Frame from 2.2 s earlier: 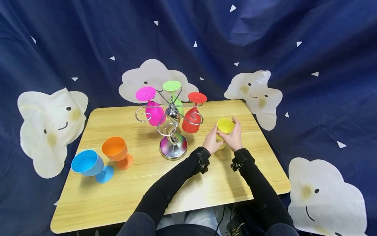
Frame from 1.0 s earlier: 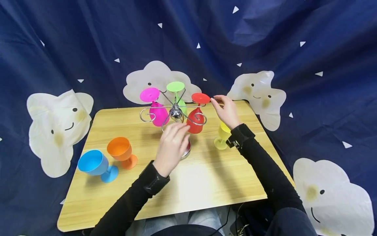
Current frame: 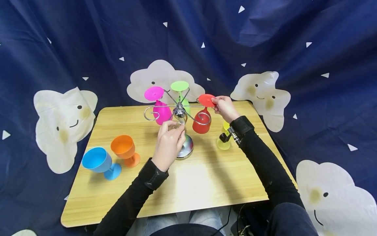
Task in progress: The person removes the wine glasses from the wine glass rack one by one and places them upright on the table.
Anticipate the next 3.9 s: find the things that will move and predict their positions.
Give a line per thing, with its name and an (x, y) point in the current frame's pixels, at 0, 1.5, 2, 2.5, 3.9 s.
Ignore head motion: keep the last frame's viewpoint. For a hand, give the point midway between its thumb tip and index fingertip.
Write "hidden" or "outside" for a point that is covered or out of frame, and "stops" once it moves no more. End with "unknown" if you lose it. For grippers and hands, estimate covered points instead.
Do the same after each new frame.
red plastic wine glass: (203, 115) (195, 104) (209, 107) (217, 120) (208, 151)
left hand: (184, 129) (184, 128) (185, 128) (185, 128) (197, 144)
right hand: (211, 100) (201, 89) (219, 92) (229, 106) (214, 152)

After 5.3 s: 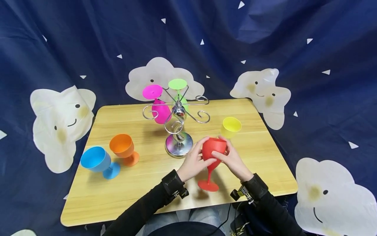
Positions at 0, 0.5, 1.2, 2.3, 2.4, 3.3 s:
red plastic wine glass: (213, 159) (219, 156) (257, 134) (247, 134) (247, 134) (244, 134)
left hand: (212, 148) (210, 152) (171, 140) (172, 138) (173, 138) (177, 128)
right hand: (216, 145) (218, 148) (259, 128) (250, 129) (249, 129) (242, 100)

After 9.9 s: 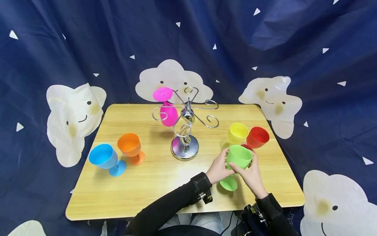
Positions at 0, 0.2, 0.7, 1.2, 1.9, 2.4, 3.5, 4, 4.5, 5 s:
green plastic wine glass: (237, 163) (239, 160) (240, 156) (240, 155) (236, 159) stops
left hand: (235, 159) (234, 158) (234, 156) (228, 155) (196, 143) (161, 137) (156, 90) (158, 90) (160, 86) (167, 88)
right hand: (240, 157) (241, 156) (242, 154) (245, 154) (214, 115) (198, 120) stops

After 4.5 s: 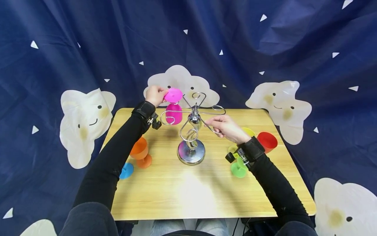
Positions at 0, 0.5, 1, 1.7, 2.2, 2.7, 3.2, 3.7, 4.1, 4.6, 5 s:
pink plastic wine glass: (174, 109) (178, 111) (179, 118) (166, 118) (158, 121) (157, 135) (154, 153) (156, 164) (158, 163) (145, 164) (137, 169)
left hand: (166, 91) (173, 92) (173, 99) (152, 104) (139, 111) (134, 131) (132, 155) (138, 177) (141, 191) (133, 171) (131, 168)
right hand: (206, 124) (206, 125) (206, 125) (206, 123) (217, 118) (210, 142) (171, 151) (166, 158) (162, 154) (146, 160) (137, 167)

